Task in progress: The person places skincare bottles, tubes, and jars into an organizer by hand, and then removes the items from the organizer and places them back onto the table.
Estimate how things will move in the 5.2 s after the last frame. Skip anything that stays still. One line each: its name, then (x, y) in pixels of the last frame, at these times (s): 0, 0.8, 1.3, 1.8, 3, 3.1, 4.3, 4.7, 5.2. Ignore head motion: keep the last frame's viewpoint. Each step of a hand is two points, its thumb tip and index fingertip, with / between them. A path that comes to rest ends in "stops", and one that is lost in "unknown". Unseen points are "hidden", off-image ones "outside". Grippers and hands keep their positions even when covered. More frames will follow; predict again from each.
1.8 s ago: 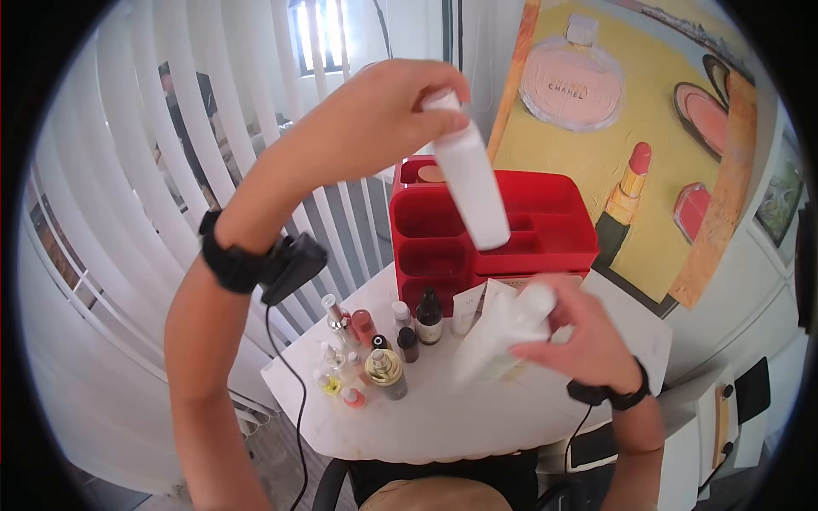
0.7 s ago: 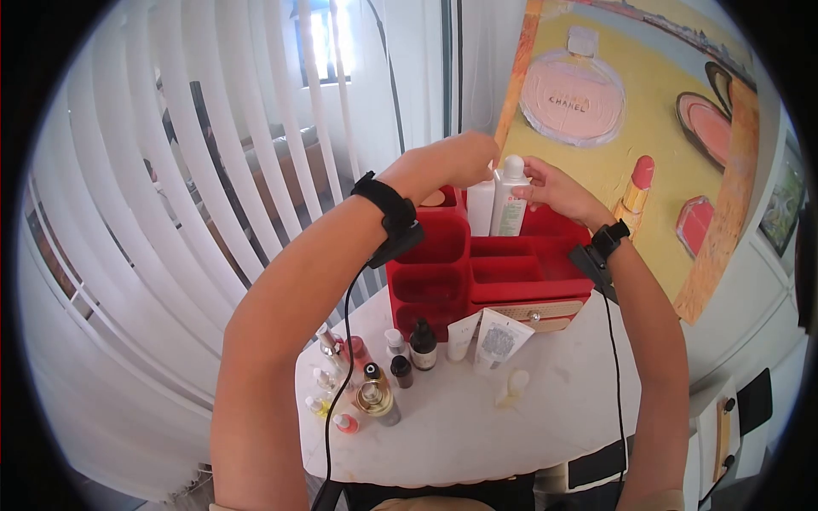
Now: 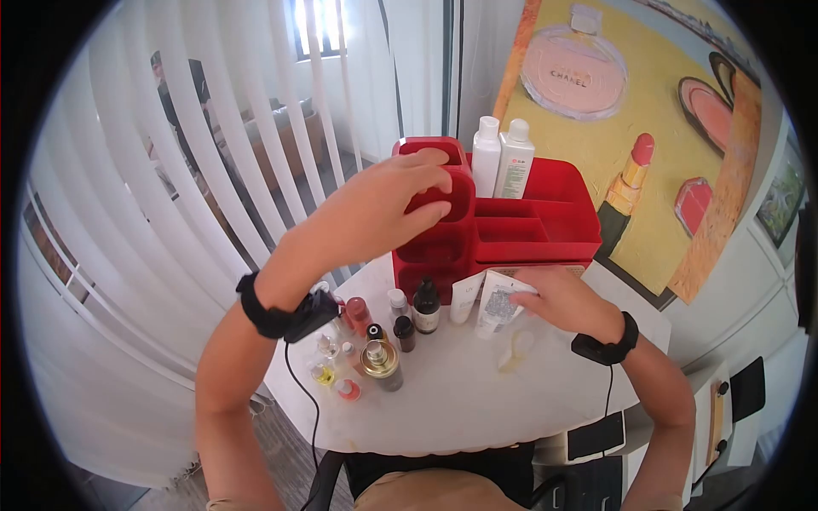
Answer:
wide white tube with grey print: (500, 303) (548, 150) (539, 148) stops
slim white tube: (464, 298) (464, 298) (464, 298) (462, 309) (547, 158) stops
dark dropper bottle with white label: (426, 307) (426, 307) (426, 307) (426, 307) (426, 307) (426, 307) (562, 175) (499, 175) (499, 175)
left hand: (442, 207)/(441, 190) (409, 263)/(420, 234) (389, 254)/(397, 231) (385, 254)/(395, 235) (379, 249)/(385, 230) (383, 247)/(389, 230) (384, 255)/(384, 238) (380, 245)/(388, 228) (385, 251)/(393, 234)
right hand: (516, 299)/(517, 285) (561, 128)/(563, 132) (529, 203)/(531, 194) (471, 307)/(468, 293) (567, 162)/(570, 162) (539, 193)/(541, 189) (571, 150)/(578, 138) (531, 206)/(528, 179) (388, 382)/(372, 346)

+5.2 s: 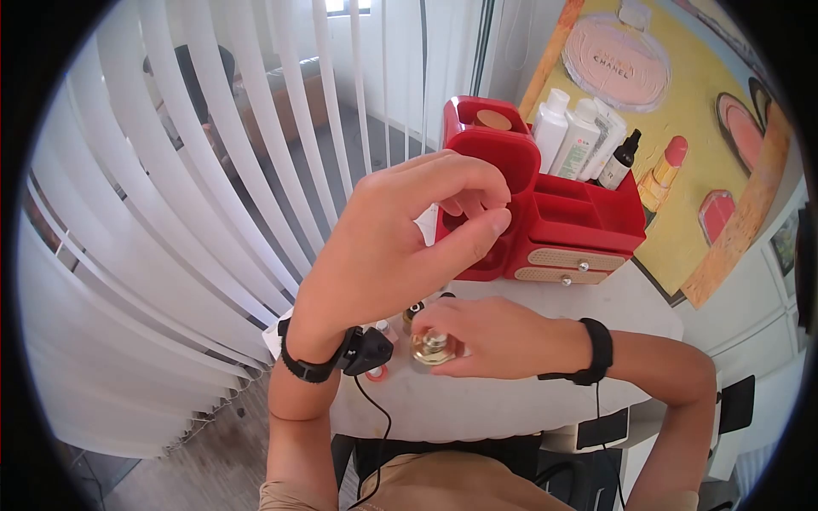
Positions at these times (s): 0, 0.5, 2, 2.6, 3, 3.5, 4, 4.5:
navy spray bottle with gold top: (433, 346) (640, 158) (628, 148) (613, 176) stops
pale translucent bottle: (551, 338) (551, 338) (551, 338) (551, 338) (555, 335) (648, 203) (623, 201) (628, 196)
small white pump bottle: (448, 281) (448, 281) (448, 281) (448, 281) (448, 281) (448, 281) (448, 281) (468, 280)
left hand: (487, 220)/(500, 200) (480, 219)/(494, 203) (481, 215)/(490, 200) (483, 222)/(489, 202) (490, 231)/(503, 215) (501, 231)/(499, 213) (480, 226)/(492, 208) (496, 233)/(501, 214)
right hand: (439, 370)/(422, 328) (663, 136)/(667, 120) (631, 119)/(647, 118) (625, 165)/(630, 148) (557, 351)/(559, 309) (650, 210)/(659, 186) (624, 209)/(626, 172) (635, 224)/(636, 199)

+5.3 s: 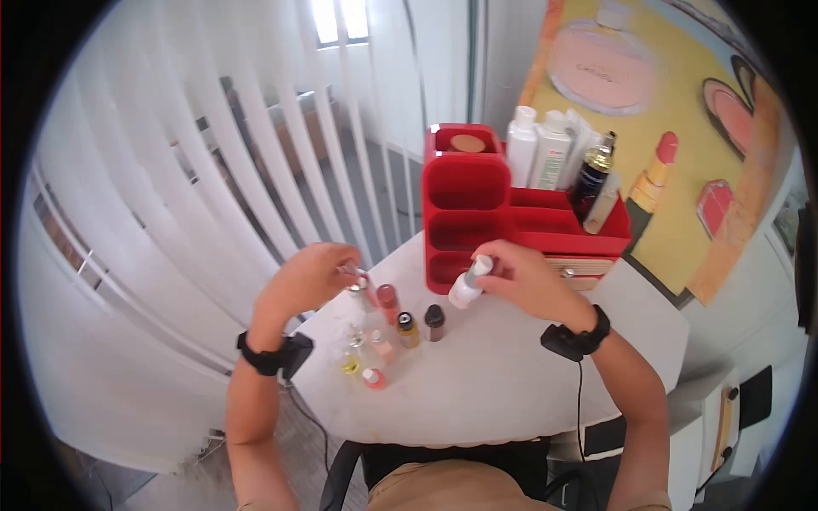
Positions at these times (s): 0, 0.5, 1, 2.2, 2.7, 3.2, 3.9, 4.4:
small white pump bottle: (468, 284) (637, 194) (625, 205) (626, 196) stops
shiny silver bottle: (362, 290) (465, 191) (607, 202) (595, 212) stops
small brown bottle with black cap: (435, 322) (435, 322) (435, 322) (435, 322) (569, 251) (614, 216) stops
coral pink cylindrical bottle: (389, 303) (389, 303) hidden hidden (396, 300) (441, 257) (534, 184) (521, 180)
left hand: (353, 276)/(353, 264) (469, 166)/(470, 130) (621, 180)/(624, 156) (411, 309)/(417, 286) (395, 302)/(395, 291) (426, 243)/(434, 232) (540, 164)/(535, 162) (519, 170)/(522, 156)
right hand: (481, 282)/(476, 259) (640, 182)/(643, 165) (623, 196)/(628, 183) (473, 327)/(468, 288) (570, 261)/(575, 231) (612, 225)/(616, 205) (486, 357)/(477, 334) (463, 334)/(453, 298)

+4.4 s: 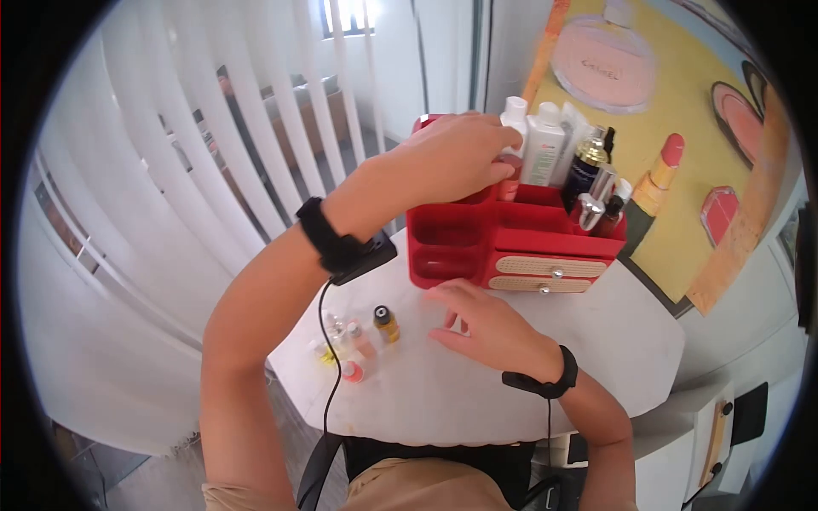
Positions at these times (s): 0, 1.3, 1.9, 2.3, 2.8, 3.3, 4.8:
amber oil bottle with black cap: (386, 323) (531, 176) stops
beige foundation bottle: (362, 341) (432, 253) (513, 209) stops
pink nail polish with white cap: (351, 372) (351, 372) (351, 372) (351, 372) (351, 374) (439, 343) (554, 208)
yellow nail polish with white cap: (326, 354) (326, 354) (326, 354) (326, 354) (325, 358) (370, 354) (437, 330)
clear nail polish with white cap: (335, 328) (335, 328) (335, 328) (335, 328) (335, 328) (377, 334) hidden
left hand: (502, 163)/(507, 149) (418, 227)/(418, 225) (519, 189)/(520, 187) (475, 198)/(486, 181) (326, 353)/(330, 319) (378, 337)/(375, 327) (440, 330)/(435, 315)
right hand: (435, 334)/(428, 296) (526, 181)/(534, 161) (545, 234)/(550, 189) (444, 336)/(434, 300) (350, 381)/(345, 371) (435, 346)/(430, 340) (553, 172)/(557, 165)

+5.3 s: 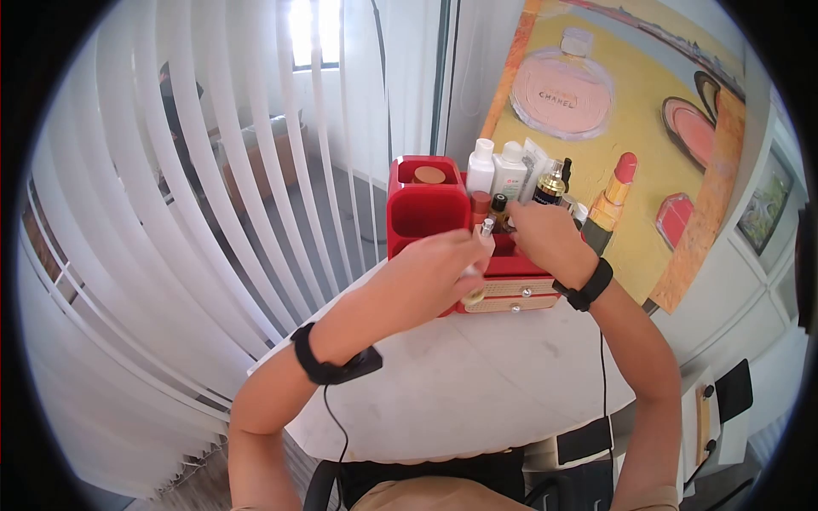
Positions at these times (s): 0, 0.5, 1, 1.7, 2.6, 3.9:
beige foundation bottle: (484, 236) (484, 236) (484, 236) (484, 236) (488, 243) (340, 317)
yellow nail polish with white cap: (473, 291) (490, 262) (502, 242) stops
small jar with tan lid: (429, 175) (429, 175) (419, 180) (401, 188) hidden (357, 307)
left hand: (479, 277)/(476, 269) (500, 241)/(501, 235) (447, 171)/(427, 165) (399, 180)/(378, 175) (500, 227)/(494, 221) (345, 304)/(343, 293)
right hand: (518, 226)/(520, 215) (527, 330)/(522, 305) (532, 439)/(520, 430) (529, 461)/(510, 455) (528, 478)/(523, 465) (510, 300)/(495, 280)

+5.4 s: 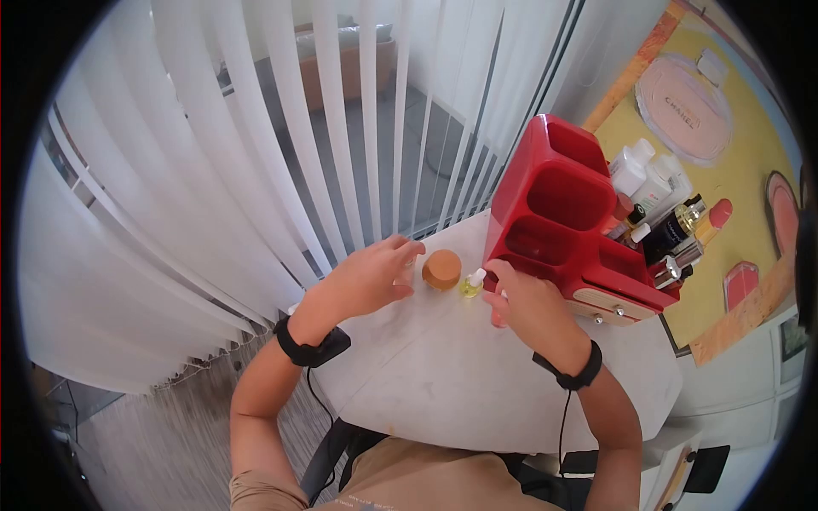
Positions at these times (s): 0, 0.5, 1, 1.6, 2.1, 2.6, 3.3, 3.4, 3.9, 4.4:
coral pink cylindrical bottle: (617, 212) (617, 212) (617, 212) (619, 209) (596, 253) (434, 312) (443, 306) (443, 306) (443, 306) hidden
amber oil bottle with black cap: (626, 222) (626, 222) (626, 222) (627, 222) (624, 273) (558, 288) (478, 303) (478, 303) (478, 303) hidden
pink nail polish with white cap: (498, 310) (402, 306) hidden hidden hidden hidden (447, 309) (447, 309) hidden hidden
clear nail polish with white cap: (635, 236) (635, 236) (635, 236) (635, 236) (635, 236) (635, 236) (635, 236) (632, 238) (590, 264) hidden
left hand: (406, 286)/(418, 252) (404, 271)/(405, 237) (546, 293)/(556, 266) (564, 273)/(568, 245) (540, 232)/(543, 203) (537, 230)/(540, 201) (550, 239)/(551, 211) (544, 240)/(550, 213) (539, 231)/(547, 204) (534, 239)/(545, 204)
right hand: (490, 296)/(494, 280) (403, 312)/(399, 299) (649, 225)/(654, 202) (622, 219)/(623, 196) (626, 263)/(633, 226) (440, 318)/(438, 293) (637, 238)/(636, 216) (651, 232)/(651, 216) (608, 269)/(609, 259) (417, 336)/(412, 324)

